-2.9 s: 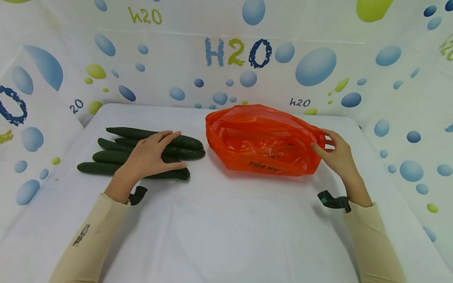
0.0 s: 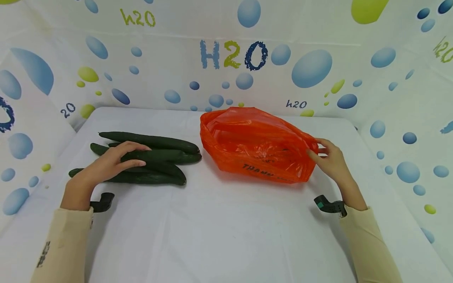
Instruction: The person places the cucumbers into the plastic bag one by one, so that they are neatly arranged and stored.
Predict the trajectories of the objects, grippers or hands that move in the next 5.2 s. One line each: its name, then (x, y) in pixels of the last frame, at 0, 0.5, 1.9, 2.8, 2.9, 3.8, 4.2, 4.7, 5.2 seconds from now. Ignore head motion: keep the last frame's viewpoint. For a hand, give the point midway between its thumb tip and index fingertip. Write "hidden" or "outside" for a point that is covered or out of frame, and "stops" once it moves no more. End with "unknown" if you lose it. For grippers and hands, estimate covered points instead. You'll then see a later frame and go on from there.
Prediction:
dark green cucumber: (139, 156) (145, 156) (171, 152) (198, 142) (203, 140) (245, 133) (258, 128) (274, 133) (271, 137)
left hand: (141, 158) (144, 157) (172, 154) (201, 148) (206, 146) (246, 139) (259, 133) (274, 138) (273, 142)

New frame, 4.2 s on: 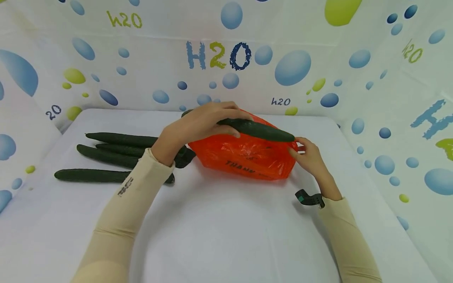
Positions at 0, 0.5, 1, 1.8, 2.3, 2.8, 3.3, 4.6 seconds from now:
dark green cucumber: (239, 124) (254, 128) (253, 133) (245, 137) (242, 140) (239, 146) stops
left hand: (240, 129) (254, 134) (255, 138) (249, 140) (247, 143) (246, 148) (246, 150) (233, 140)

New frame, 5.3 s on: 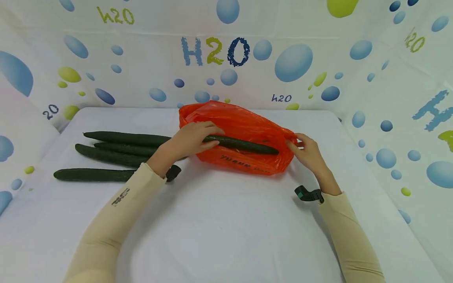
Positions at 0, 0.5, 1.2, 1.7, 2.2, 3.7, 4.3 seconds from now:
dark green cucumber: (134, 138) (134, 138) (134, 138) (134, 138) (135, 138) (146, 136) (163, 131)
left hand: (215, 141) (201, 146) (171, 146) (157, 143) (150, 140) (159, 136) (171, 135)

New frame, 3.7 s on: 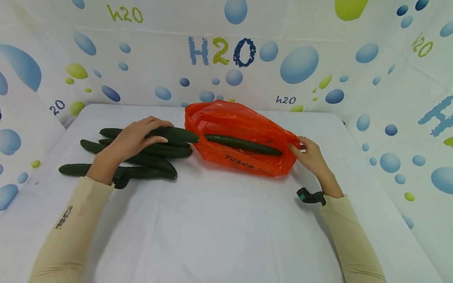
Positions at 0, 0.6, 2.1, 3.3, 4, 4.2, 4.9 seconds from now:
dark green cucumber: (152, 134) (170, 129) (245, 134) (252, 144) (246, 145) (246, 146) (241, 148)
left hand: (164, 134) (177, 133) (249, 140) (257, 148) (254, 148) (254, 150) (250, 153)

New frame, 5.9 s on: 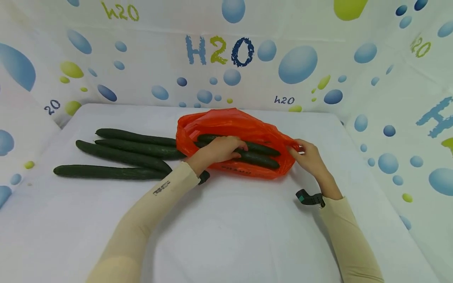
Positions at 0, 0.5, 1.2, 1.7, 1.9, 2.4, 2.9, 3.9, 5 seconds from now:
long tapered dark green cucumber: (113, 173) (113, 173) (113, 173) (113, 173) (113, 173) (113, 173) (113, 173) (114, 173) (140, 178)
left hand: (239, 155) (235, 148) (213, 157) (188, 176) (177, 178) (147, 181) (131, 178) (121, 175) (142, 181)

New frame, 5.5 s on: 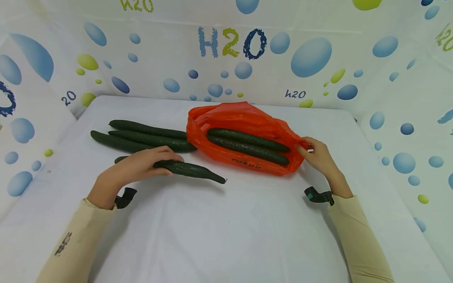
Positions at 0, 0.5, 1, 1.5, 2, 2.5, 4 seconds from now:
long tapered dark green cucumber: (171, 166) (191, 163) (216, 162) (239, 162) (252, 162) (262, 158) (248, 141)
left hand: (172, 170) (192, 167) (217, 168) (239, 169) (252, 167) (260, 163) (247, 142)

